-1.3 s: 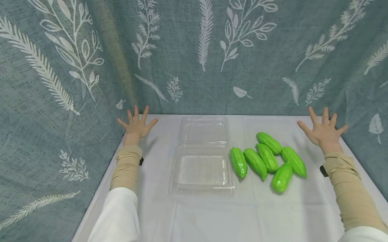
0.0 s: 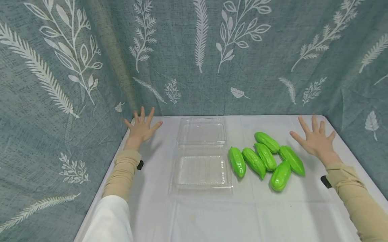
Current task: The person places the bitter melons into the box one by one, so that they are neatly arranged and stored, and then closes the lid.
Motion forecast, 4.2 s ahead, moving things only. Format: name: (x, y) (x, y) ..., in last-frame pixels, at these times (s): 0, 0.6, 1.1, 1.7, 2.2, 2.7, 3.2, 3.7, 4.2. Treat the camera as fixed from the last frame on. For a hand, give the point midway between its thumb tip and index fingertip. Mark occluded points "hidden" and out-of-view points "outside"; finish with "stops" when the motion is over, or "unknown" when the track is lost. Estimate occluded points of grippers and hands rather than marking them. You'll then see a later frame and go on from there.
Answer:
left hand: (152, 115) (159, 122) (167, 128) (174, 136) (177, 144) stops
right hand: (285, 124) (283, 133) (281, 138) (279, 145) (279, 148) (278, 150) unknown

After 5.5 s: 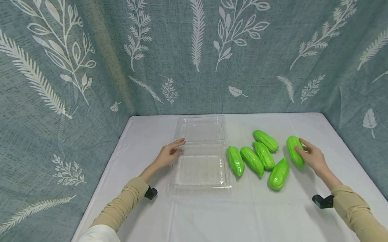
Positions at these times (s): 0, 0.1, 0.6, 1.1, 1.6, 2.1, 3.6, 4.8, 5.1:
green bitter melon: (296, 152) (296, 151) (294, 149) (290, 147) (283, 147) (278, 147) (247, 141) (216, 153) (210, 157)
right hand: (287, 141) (288, 140) (287, 137) (284, 135) (278, 136) (272, 136) (240, 131) (209, 143) (203, 146)

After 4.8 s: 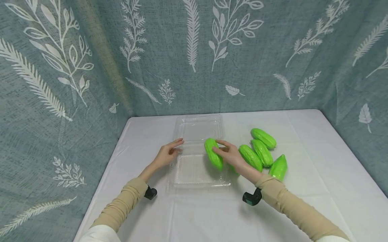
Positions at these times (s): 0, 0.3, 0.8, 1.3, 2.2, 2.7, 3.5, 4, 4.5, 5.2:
green bitter melon: (213, 154) (208, 158) (200, 162) (193, 164) (183, 167) stops
right hand: (206, 143) (200, 147) (192, 150) (186, 153) (180, 156) (178, 158) (179, 157) (182, 152) (187, 148) (203, 142)

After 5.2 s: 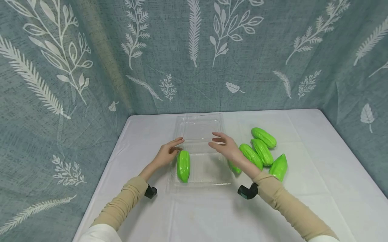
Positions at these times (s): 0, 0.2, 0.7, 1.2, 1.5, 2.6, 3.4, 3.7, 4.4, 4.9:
green bitter melon: (278, 170) (278, 170) (278, 170) (278, 170) (278, 170) (278, 170) (277, 171) (277, 170) (280, 164) (279, 159)
right hand: (203, 138) (208, 137) (227, 133) (246, 135) (260, 140) (269, 154) (268, 155) (271, 155) (274, 149) (272, 143)

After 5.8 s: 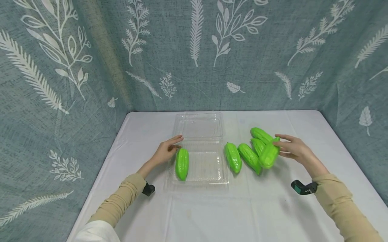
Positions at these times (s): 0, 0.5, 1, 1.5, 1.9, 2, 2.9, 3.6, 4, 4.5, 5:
green bitter melon: (269, 153) (259, 153) (253, 153) (244, 152) (235, 152) (233, 152) (214, 156) (202, 160) (198, 164) (194, 166) (192, 166)
right hand: (264, 138) (253, 137) (248, 137) (238, 136) (231, 136) (228, 136) (209, 139) (196, 143) (191, 147) (187, 149) (186, 152)

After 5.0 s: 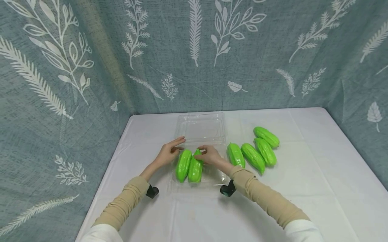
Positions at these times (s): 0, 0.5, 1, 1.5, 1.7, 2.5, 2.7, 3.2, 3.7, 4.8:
right hand: (189, 152) (189, 152) (189, 150) (191, 145) (191, 144) (194, 144) (196, 144) (202, 139) (207, 136) (235, 128)

